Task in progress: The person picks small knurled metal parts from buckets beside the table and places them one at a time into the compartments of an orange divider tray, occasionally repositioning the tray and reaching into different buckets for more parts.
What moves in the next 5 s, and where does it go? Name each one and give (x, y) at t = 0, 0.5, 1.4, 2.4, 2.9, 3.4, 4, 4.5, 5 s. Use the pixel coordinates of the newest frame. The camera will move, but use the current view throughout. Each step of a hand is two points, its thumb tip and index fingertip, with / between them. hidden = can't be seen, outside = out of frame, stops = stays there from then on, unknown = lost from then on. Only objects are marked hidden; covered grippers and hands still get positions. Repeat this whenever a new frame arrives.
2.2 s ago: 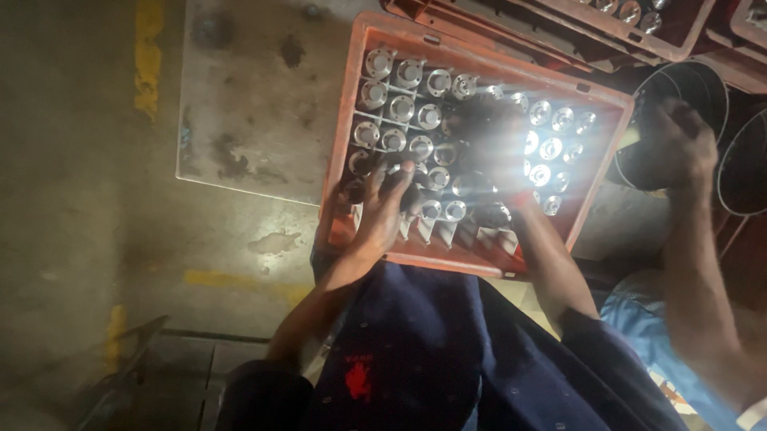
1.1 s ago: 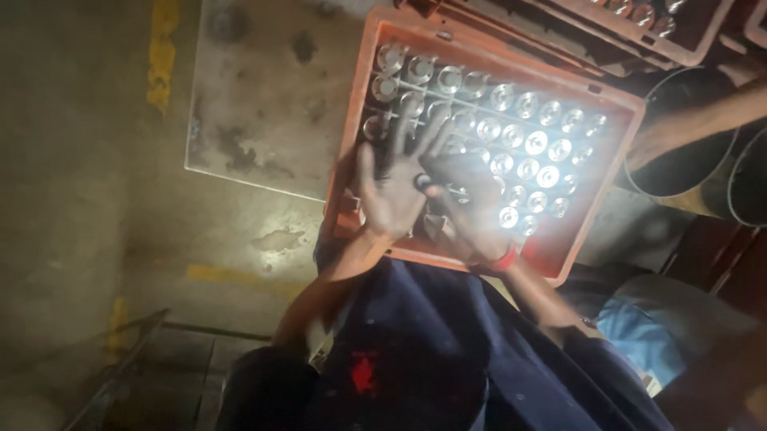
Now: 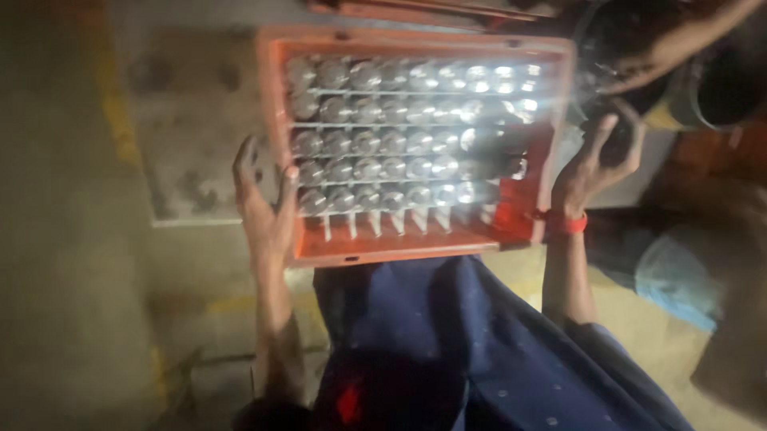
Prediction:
handful of small knurled metal parts: hidden hidden hidden (396, 202) (381, 193) (384, 192) (385, 186) (394, 172) (371, 181)
left hand: (295, 173)/(255, 143) (266, 165)/(210, 143) (241, 134)/(186, 128) (396, 180)/(401, 159) (374, 165)/(382, 170) (382, 168)/(386, 156) (380, 160)/(392, 170) (393, 164)/(390, 137) (377, 164)/(379, 152)
right hand: (602, 123)/(601, 112) (621, 136)/(603, 130) (540, 70)/(546, 65) (392, 188)/(391, 180) (446, 140)/(450, 138) (432, 139)/(433, 126) (440, 115)/(437, 106) (410, 169)/(409, 159) (437, 60)/(440, 54)

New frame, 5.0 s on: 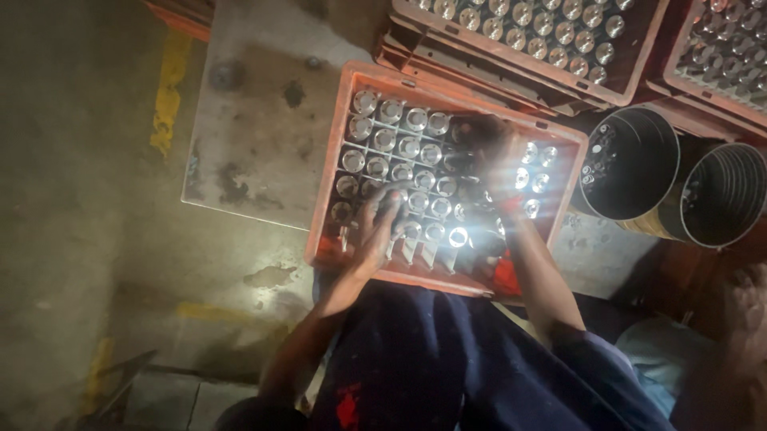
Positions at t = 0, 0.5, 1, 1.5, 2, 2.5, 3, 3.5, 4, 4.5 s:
handful of small knurled metal parts: (388, 213) (413, 221) (404, 227) (410, 235) (406, 232) (407, 234) (425, 220) (420, 240) (437, 230) (415, 236)
left hand: (399, 199)/(402, 191) (425, 216)/(423, 199) (412, 209)/(426, 207) (413, 209)/(428, 205) (416, 212)/(427, 206) (412, 211)/(422, 206) (437, 227)/(434, 198) (423, 213)/(433, 218) (447, 231)/(444, 205) (428, 226)/(425, 232)
right hand: (470, 129)/(473, 125) (446, 228)/(447, 218) (467, 223)/(470, 210) (475, 215)/(478, 211) (470, 198)/(472, 185) (482, 187)/(483, 174) (459, 214)/(454, 202) (491, 145)/(507, 120) (451, 239)/(453, 230) (478, 259)/(479, 249)

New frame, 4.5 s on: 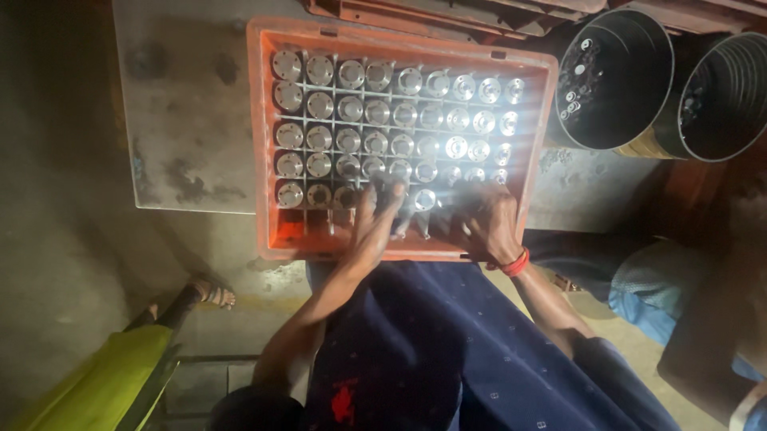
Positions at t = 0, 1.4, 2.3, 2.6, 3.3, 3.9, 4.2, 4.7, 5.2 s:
handful of small knurled metal parts: (388, 201) (395, 205) (374, 206) (374, 206) (413, 191) (391, 192) stops
left hand: (399, 189)/(400, 195) (424, 198)/(424, 180) (385, 194)/(384, 184) (386, 195)/(379, 181) (406, 175)/(424, 167) (384, 166)/(396, 177) (382, 166)/(392, 175) (394, 165)/(408, 165) (397, 173)/(407, 170)
right hand: (461, 214)/(461, 203) (463, 171)/(468, 163) (564, 80)/(563, 85) (562, 70)/(559, 76) (471, 154)/(465, 143) (468, 130)/(479, 116) (467, 120)/(468, 109) (455, 140)/(464, 136) (479, 85)/(480, 76)

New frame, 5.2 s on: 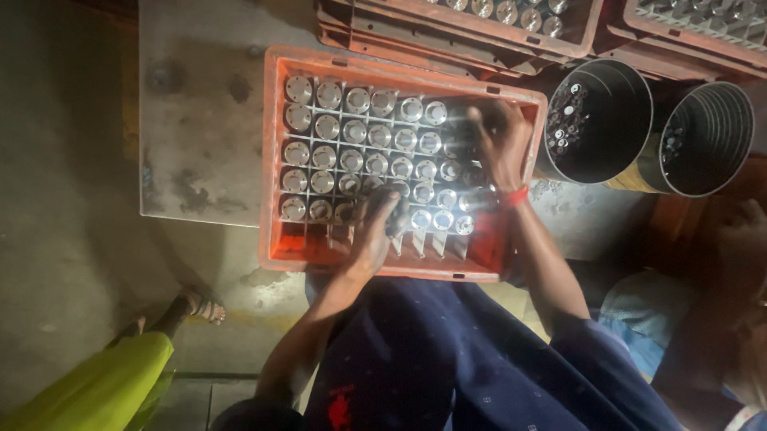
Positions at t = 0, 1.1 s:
left hand: (395, 195)/(404, 193) (409, 211)/(404, 200)
right hand: (474, 118)/(475, 110) (470, 237)/(464, 223)

